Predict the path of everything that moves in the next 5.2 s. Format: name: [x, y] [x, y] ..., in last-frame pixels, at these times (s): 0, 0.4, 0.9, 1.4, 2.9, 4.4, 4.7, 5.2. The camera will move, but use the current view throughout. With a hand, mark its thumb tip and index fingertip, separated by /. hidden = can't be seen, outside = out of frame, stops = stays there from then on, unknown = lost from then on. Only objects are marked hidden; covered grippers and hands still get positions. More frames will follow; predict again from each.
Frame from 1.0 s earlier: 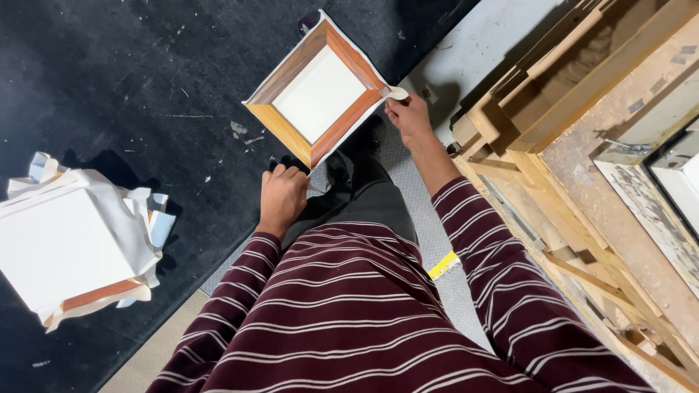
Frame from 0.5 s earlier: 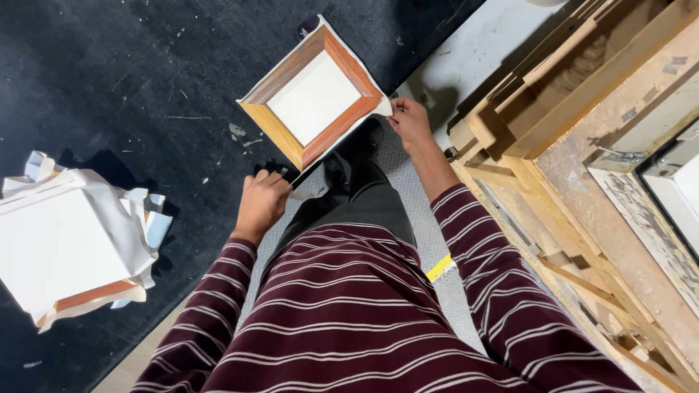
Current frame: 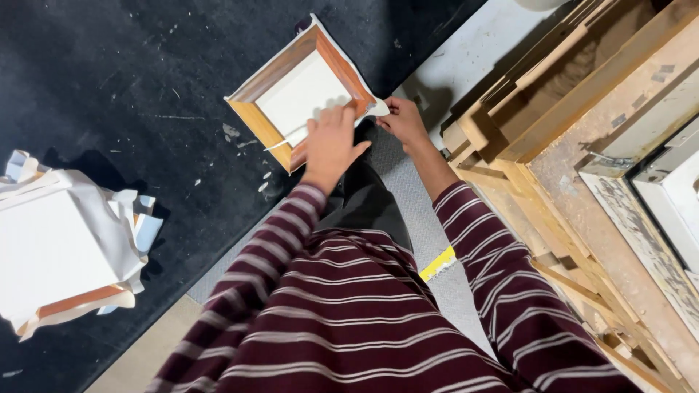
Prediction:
small wooden frame with white canvas: [300, 96] [299, 94] [300, 94] [291, 105] [294, 107] [292, 107] [293, 112] [285, 125]
white canvas strip: [297, 133] [310, 126] [321, 124] [364, 134] [363, 141] [355, 135] [353, 141] [334, 170]
left hand: [366, 143]/[350, 109] [364, 128]/[362, 123] [374, 118]/[374, 117] [362, 145]/[358, 148] [361, 152]/[350, 156] [357, 156]/[347, 160] [352, 167]/[343, 171] [332, 204]/[323, 206]
right hand: [376, 114]/[374, 110] [376, 108]/[377, 109] [379, 106]/[376, 108] [370, 136]/[369, 135] [366, 142]/[364, 140] [360, 129]/[359, 129] [358, 133]/[357, 132] [348, 142]/[345, 140]

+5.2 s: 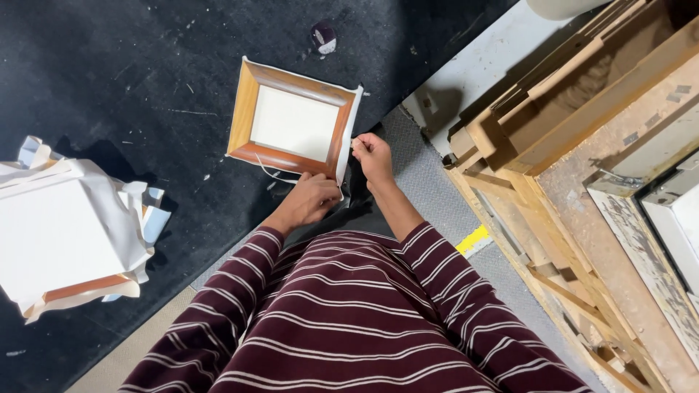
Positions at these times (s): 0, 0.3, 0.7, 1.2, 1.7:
small wooden frame with white canvas: [295, 121] [289, 124] [280, 125] stops
white canvas strip: [342, 169] [334, 181] [316, 196] [252, 226] [240, 227]
small metal razor blade: hidden hidden [354, 133] [387, 108] [394, 96]
left hand: [338, 203]/[329, 205] [329, 218]/[320, 219] [308, 229]/[300, 232] [242, 232]/[240, 244] [211, 220]/[208, 221]
right hand: [357, 141]/[354, 140] [354, 141]/[351, 140] [359, 131]/[357, 130] [395, 111]/[392, 114] [402, 97]/[400, 98]

